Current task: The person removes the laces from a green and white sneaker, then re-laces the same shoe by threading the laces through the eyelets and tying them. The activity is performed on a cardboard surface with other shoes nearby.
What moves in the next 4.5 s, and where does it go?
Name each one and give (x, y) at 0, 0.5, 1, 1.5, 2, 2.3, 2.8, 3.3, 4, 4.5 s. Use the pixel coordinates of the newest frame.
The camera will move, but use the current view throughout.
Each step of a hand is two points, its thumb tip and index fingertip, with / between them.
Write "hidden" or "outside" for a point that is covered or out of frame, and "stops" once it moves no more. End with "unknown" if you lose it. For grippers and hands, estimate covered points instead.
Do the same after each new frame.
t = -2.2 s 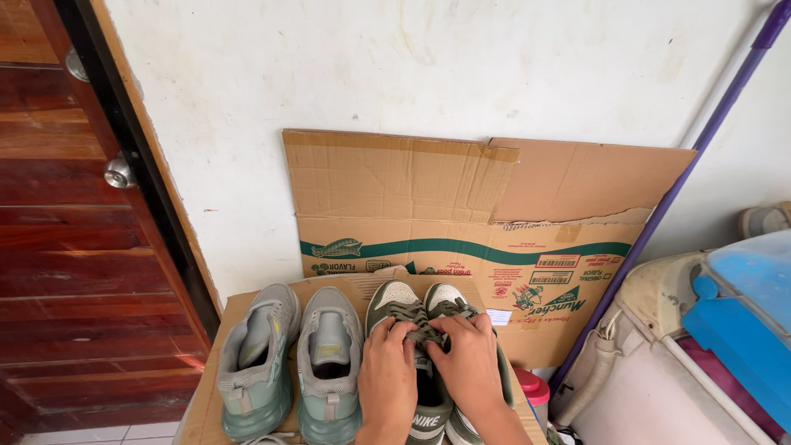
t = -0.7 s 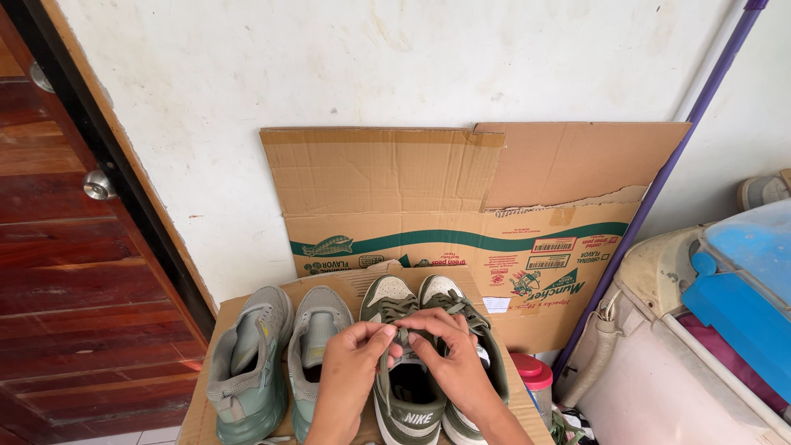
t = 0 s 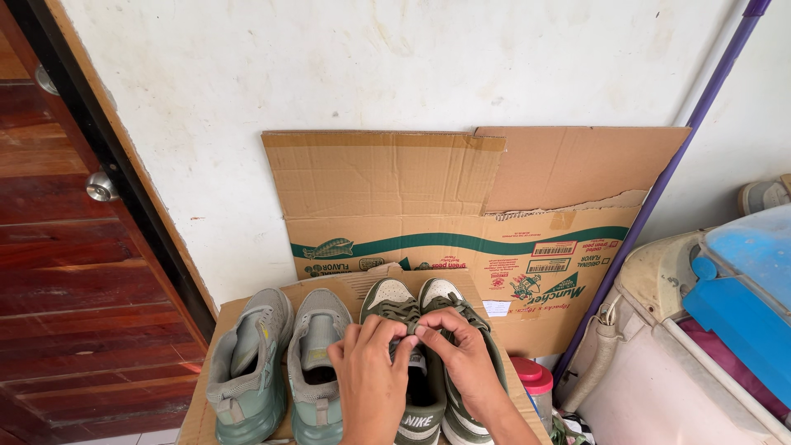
green and white Nike sneaker: (408, 363) (410, 361) (411, 367) (408, 368) (408, 368) (408, 368) (408, 368) (407, 363) (404, 365) (403, 340)
olive green shoelace: (405, 326) (408, 324) (412, 326) (411, 331) (415, 328) (413, 327) (419, 343) (412, 330) (403, 334) (407, 317)
left hand: (413, 338)/(404, 330) (411, 340)/(402, 334) (417, 344)/(412, 333) (417, 349)/(406, 356) (414, 334)/(422, 339) (387, 344)/(411, 339) (402, 343)/(404, 345) (398, 358)/(401, 335) (368, 306)/(386, 294) (409, 355)/(407, 330)
right hand: (423, 333)/(420, 333) (420, 331)/(418, 323) (428, 331)/(415, 320) (427, 332)/(417, 332) (428, 328)/(418, 330) (449, 315)/(426, 321) (438, 333)/(430, 334) (422, 365)/(436, 342) (428, 350)/(438, 337) (424, 351)/(432, 338)

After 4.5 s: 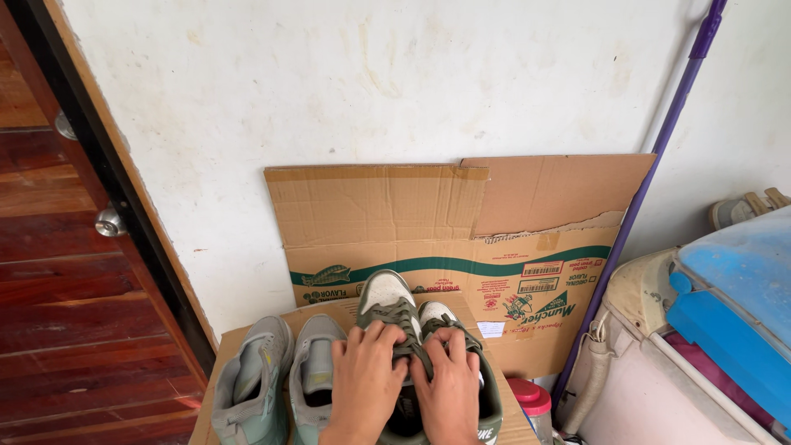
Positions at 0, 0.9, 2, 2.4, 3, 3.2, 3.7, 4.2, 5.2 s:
green and white Nike sneaker: (397, 352) (396, 356) (392, 344) (397, 353) (392, 358) (392, 349) (384, 341) (388, 339) (395, 341)
olive green shoelace: (399, 330) (400, 329) (392, 326) (393, 331) (392, 329) (391, 323) (377, 324) (387, 316) (391, 318)
left hand: (402, 365)/(400, 342) (405, 335)/(405, 338) (399, 364)/(390, 343) (390, 350)/(388, 345) (376, 330)/(377, 331) (387, 345)/(384, 339) (346, 317)/(357, 320) (393, 359)/(394, 342) (314, 321)/(296, 302)
right hand: (416, 362)/(423, 349) (413, 366)/(426, 353) (414, 355)/(428, 350) (407, 365)/(421, 357) (413, 348)/(429, 347) (415, 344)/(428, 343) (411, 352)/(425, 351) (410, 358)/(422, 353) (423, 345)/(432, 347)

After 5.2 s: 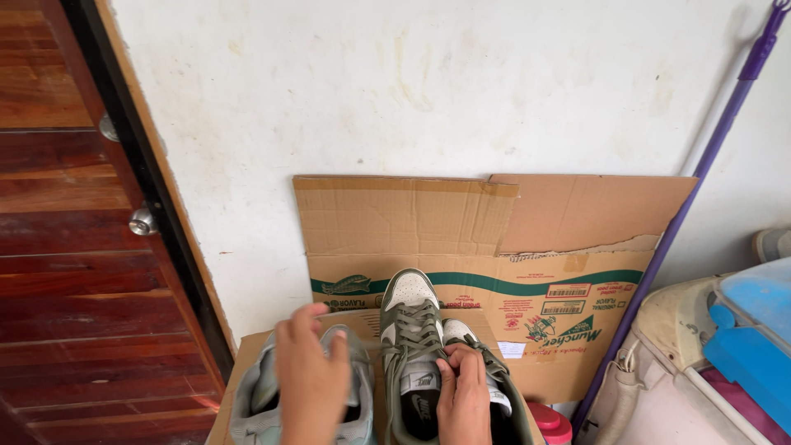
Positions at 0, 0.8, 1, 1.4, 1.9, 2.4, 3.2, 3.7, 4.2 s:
olive green shoelace: (408, 337) (408, 337) (408, 337) (426, 335) (426, 330) (425, 328) (421, 337) (416, 336) (413, 342)
left hand: (336, 333)/(319, 312) (405, 395)/(386, 376) (407, 395)/(388, 390) (399, 385)/(391, 375) (398, 384)/(377, 341) (394, 396)/(383, 346) (397, 398)/(381, 353) (393, 404)/(379, 361) (396, 410)/(375, 356)
right hand: (443, 363)/(452, 365) (447, 361)/(455, 364) (443, 362)/(453, 366) (427, 364)/(431, 349) (445, 359)/(446, 356) (435, 367)/(440, 348) (477, 342)/(472, 341) (416, 385)/(419, 369) (486, 358)/(474, 356)

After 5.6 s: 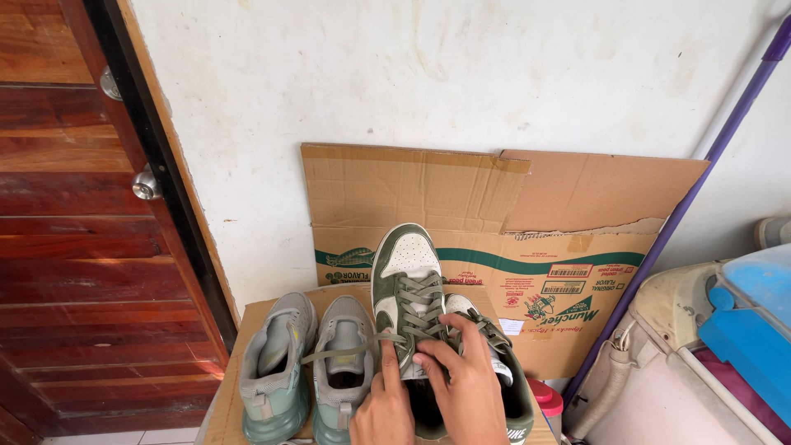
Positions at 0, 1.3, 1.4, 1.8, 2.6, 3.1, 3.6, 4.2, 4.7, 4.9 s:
left hand: (396, 388)/(384, 333) (399, 378)/(374, 355) (402, 380)/(379, 350) (400, 385)/(378, 355) (401, 381)/(383, 353) (419, 372)/(418, 351) (419, 356)/(415, 350) (413, 350)/(411, 339) (430, 364)/(432, 343) (430, 358)/(436, 346)
right hand: (420, 359)/(424, 344) (415, 374)/(414, 362) (416, 375)/(414, 362) (412, 378)/(410, 360) (451, 364)/(484, 379) (441, 375)/(456, 372) (435, 371)/(449, 371) (444, 361)/(458, 367) stops

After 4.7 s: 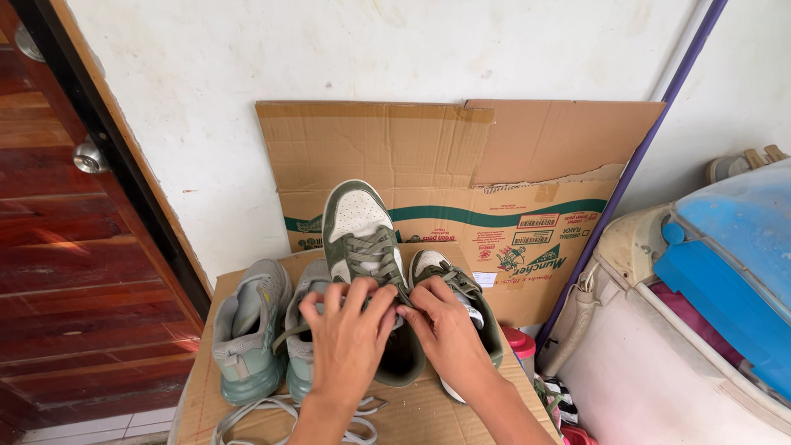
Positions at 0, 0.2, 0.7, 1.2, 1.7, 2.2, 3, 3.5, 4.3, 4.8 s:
green and white Nike sneaker: (376, 277) (375, 277) (391, 276) (388, 276) (379, 280) (384, 280) (380, 281) (383, 284) (389, 284) (396, 282)
olive green shoelace: (377, 262) (376, 261) (394, 266) (392, 262) (384, 268) (384, 268) (384, 266) (386, 277) (394, 272) (394, 277)
left hand: (390, 312)/(390, 292) (390, 308)/(395, 295) (390, 303)/(390, 276) (396, 304)/(399, 301) (387, 297)/(388, 292) (344, 281)/(355, 276) (396, 309)/(395, 312) (349, 292)/(356, 305) (403, 322)/(405, 317) (355, 309)/(365, 317)
right hand: (403, 311)/(415, 310) (405, 306)/(415, 309) (412, 307)/(425, 311) (409, 308)/(419, 308) (414, 306)/(428, 313) (420, 303)/(429, 303) (414, 316)/(427, 314) (422, 315)/(431, 310) (422, 318)/(436, 322) (418, 316)/(425, 315)

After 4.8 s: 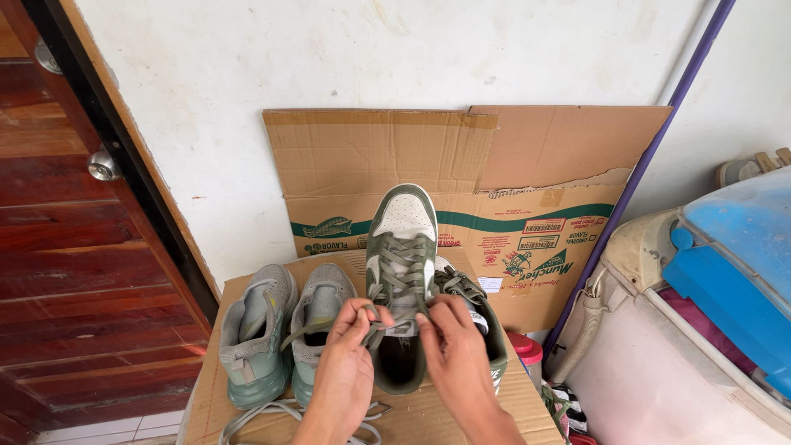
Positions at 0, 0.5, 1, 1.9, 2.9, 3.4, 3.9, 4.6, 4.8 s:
olive green shoelace: (399, 282) (405, 272) (394, 273) (394, 273) (389, 271) (401, 277) (400, 280) (390, 270) (388, 264)
left hand: (361, 314)/(370, 322) (407, 347)/(406, 329) (378, 324)/(370, 340) (370, 332)/(364, 344) (373, 330)/(364, 346) (376, 330)/(367, 345) (376, 329)/(365, 347) (390, 318)/(362, 325) (398, 306)/(397, 288)
right hand: (422, 321)/(430, 320) (438, 312)/(446, 310) (420, 323)/(436, 325) (415, 301)/(409, 274) (416, 312)/(411, 292) (458, 289)/(463, 285) (483, 289)/(485, 286) (408, 301)/(427, 307) (406, 305)/(422, 308)

